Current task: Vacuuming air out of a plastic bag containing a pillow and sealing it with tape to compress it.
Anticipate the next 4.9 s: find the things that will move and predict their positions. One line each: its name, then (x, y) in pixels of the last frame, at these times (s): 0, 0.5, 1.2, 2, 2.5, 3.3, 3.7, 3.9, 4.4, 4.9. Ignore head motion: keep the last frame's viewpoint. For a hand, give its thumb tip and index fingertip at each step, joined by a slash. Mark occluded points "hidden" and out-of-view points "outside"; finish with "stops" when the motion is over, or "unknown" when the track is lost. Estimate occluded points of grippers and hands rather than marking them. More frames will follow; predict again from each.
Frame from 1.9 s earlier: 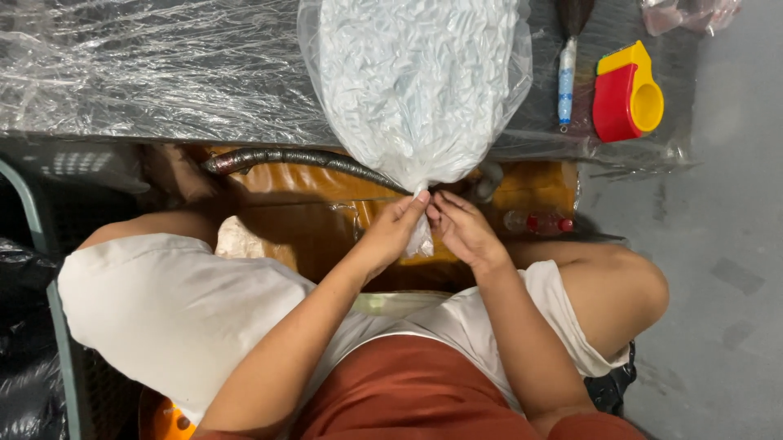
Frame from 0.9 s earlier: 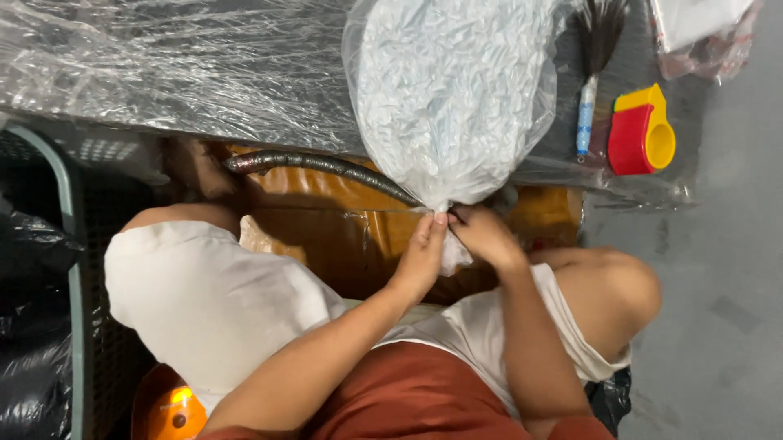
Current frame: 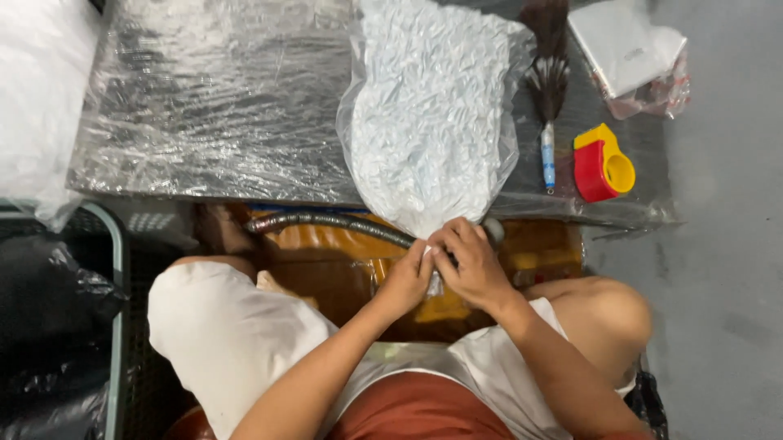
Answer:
white pillow in clear plastic bag: (431, 116) (463, 115) (473, 115) (470, 99) (449, 88) (442, 79) (442, 89) (439, 89) (429, 136) (436, 135)
black ribbed vacuum hose: (343, 221) (375, 236) (422, 246) stops
left hand: (432, 255)/(436, 244) (448, 258)/(442, 253) (465, 250)/(443, 258) (436, 195)/(475, 159) (436, 191)/(446, 140) (443, 178)/(456, 120) (421, 188)/(436, 118) (418, 186)/(430, 124) (427, 233)/(429, 180) (456, 204)/(427, 143)
right hand: (432, 248)/(432, 245) (449, 252)/(450, 245) (464, 243)/(464, 221) (485, 202)/(490, 175) (450, 198)/(460, 162) (447, 183)/(455, 142) (446, 179)/(450, 119) (438, 197)/(453, 120) (440, 235)/(469, 168) (457, 189)/(468, 166)

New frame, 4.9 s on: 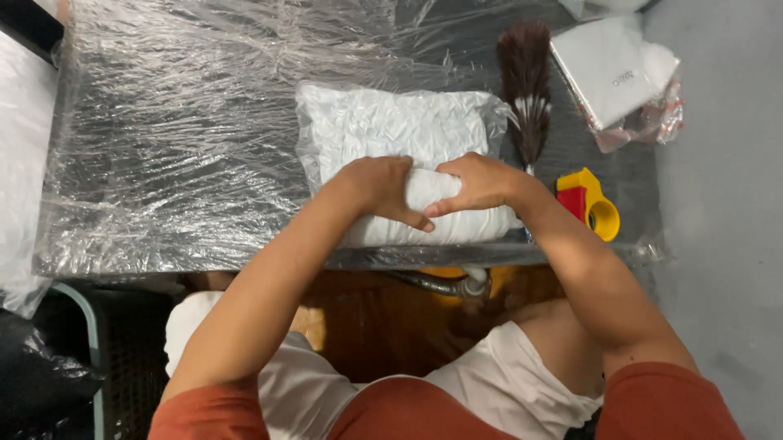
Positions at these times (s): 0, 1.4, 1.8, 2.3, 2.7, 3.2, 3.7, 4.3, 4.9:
white pillow in clear plastic bag: (406, 167) (415, 127) (419, 118) (418, 123) (413, 129) (411, 134) (409, 162) (407, 168) (411, 171)
left hand: (428, 230)/(400, 175) (438, 96)/(416, 66) (432, 65)/(408, 69) (427, 65)/(399, 83) (425, 65)/(402, 87) (437, 122)/(407, 82) (425, 215)/(403, 130) (425, 217)/(404, 142) (420, 226)/(408, 135)
right hand: (431, 215)/(443, 193) (439, 80)/(443, 80) (434, 61)/(433, 64) (427, 63)/(445, 72) (424, 63)/(426, 71) (437, 93)/(446, 106) (435, 153)/(441, 124) (432, 148)/(434, 126) (433, 223)/(438, 146)

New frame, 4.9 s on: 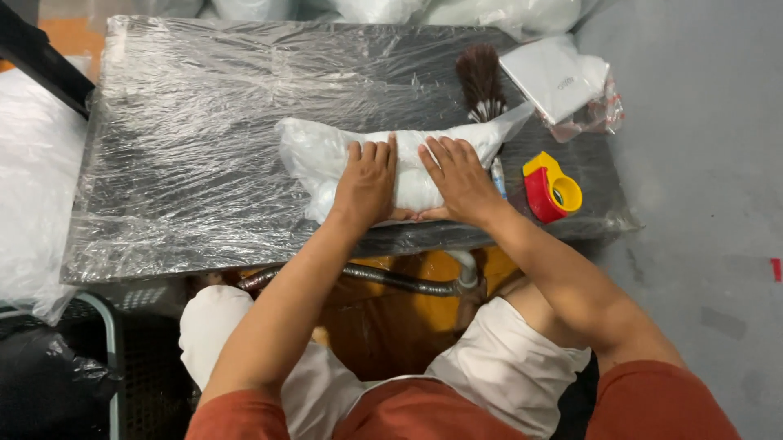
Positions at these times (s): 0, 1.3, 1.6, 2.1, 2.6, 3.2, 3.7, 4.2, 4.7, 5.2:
white pillow in clear plastic bag: (398, 171) (398, 142) (400, 144) (398, 140) (402, 145) (388, 149) (378, 154) (388, 157) (388, 151) (388, 148)
red and yellow tape dispenser: (551, 188) (551, 188) (551, 188) (557, 162) (565, 167) (503, 110) (408, 112) (412, 122) (407, 127) (388, 133)
left hand: (410, 219)/(392, 140) (417, 193)/(423, 136) (419, 194)/(427, 139) (417, 193)/(426, 142) (414, 194)/(424, 144) (389, 173)/(412, 140) (395, 171)/(407, 139) (412, 192)/(411, 142) (414, 191)/(389, 136) (413, 191)/(387, 134)
right hand: (422, 217)/(419, 146) (429, 190)/(428, 133) (429, 197)/(434, 130) (538, 174)/(566, 152) (553, 186)/(576, 195) (565, 82)/(533, 88) (436, 77)/(423, 87) (419, 78)/(436, 102) (413, 91)/(424, 110) (390, 116)/(397, 135)

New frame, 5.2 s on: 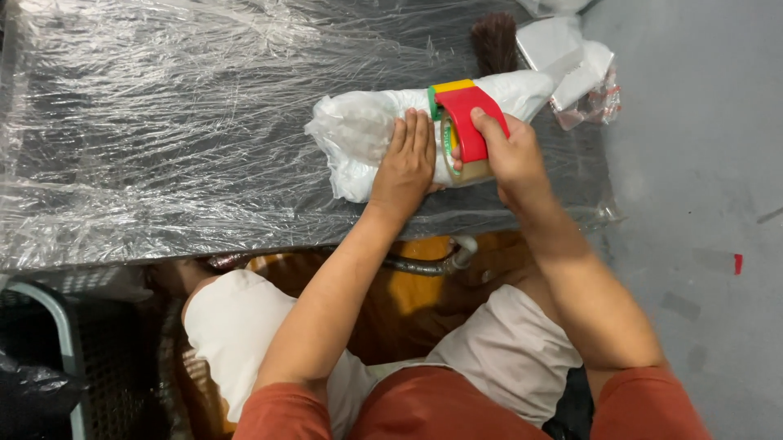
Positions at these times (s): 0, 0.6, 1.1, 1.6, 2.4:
red and yellow tape dispenser: (467, 128) (487, 232) (469, 244) (462, 238) (445, 250)
left hand: (439, 182)/(429, 120) (436, 186)/(428, 119) (440, 184)/(430, 116) (452, 195)/(432, 120) (447, 186)/(434, 124)
right hand: (467, 108)/(462, 128) (499, 234)/(491, 247) (479, 254)/(467, 250) (470, 246)/(459, 245) (455, 237)/(443, 251)

